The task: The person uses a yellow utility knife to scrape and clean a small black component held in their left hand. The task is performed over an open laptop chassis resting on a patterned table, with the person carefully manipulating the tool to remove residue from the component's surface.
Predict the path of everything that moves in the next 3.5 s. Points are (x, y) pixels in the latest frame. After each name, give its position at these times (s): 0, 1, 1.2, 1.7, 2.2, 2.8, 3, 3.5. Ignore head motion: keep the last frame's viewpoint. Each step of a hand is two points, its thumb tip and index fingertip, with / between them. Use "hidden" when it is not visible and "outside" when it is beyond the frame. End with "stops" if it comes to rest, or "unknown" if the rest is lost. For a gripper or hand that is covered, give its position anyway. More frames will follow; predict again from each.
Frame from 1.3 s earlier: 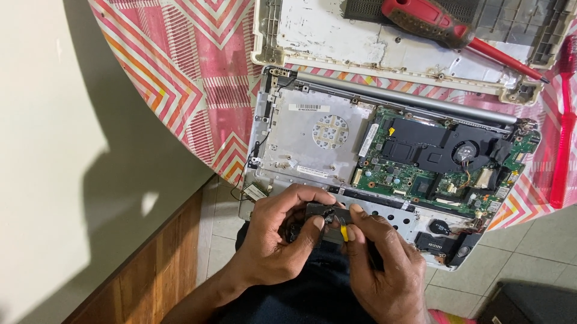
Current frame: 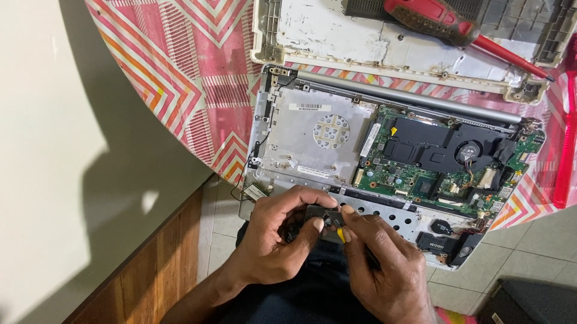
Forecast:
small black component: (323, 220) (327, 221) (324, 230) (327, 233) (325, 232) stops
yellow utility knife: (343, 237) (367, 260) (370, 261) (365, 254) (367, 255) (379, 261) (372, 263) (358, 260)
left hand: (323, 220)/(334, 208) (325, 234)/(343, 201) (319, 240)/(339, 210) (317, 243)/(340, 209) (315, 232)/(341, 206) (309, 229)/(338, 204) (314, 228)/(340, 203) (316, 230)/(342, 207)
right hand: (347, 234)/(344, 217) (338, 222)/(344, 218) (343, 223)/(346, 225) (347, 233)/(354, 232) (348, 233)/(350, 231) (332, 232)/(353, 216) (333, 226)/(339, 223) (340, 232)/(341, 229)

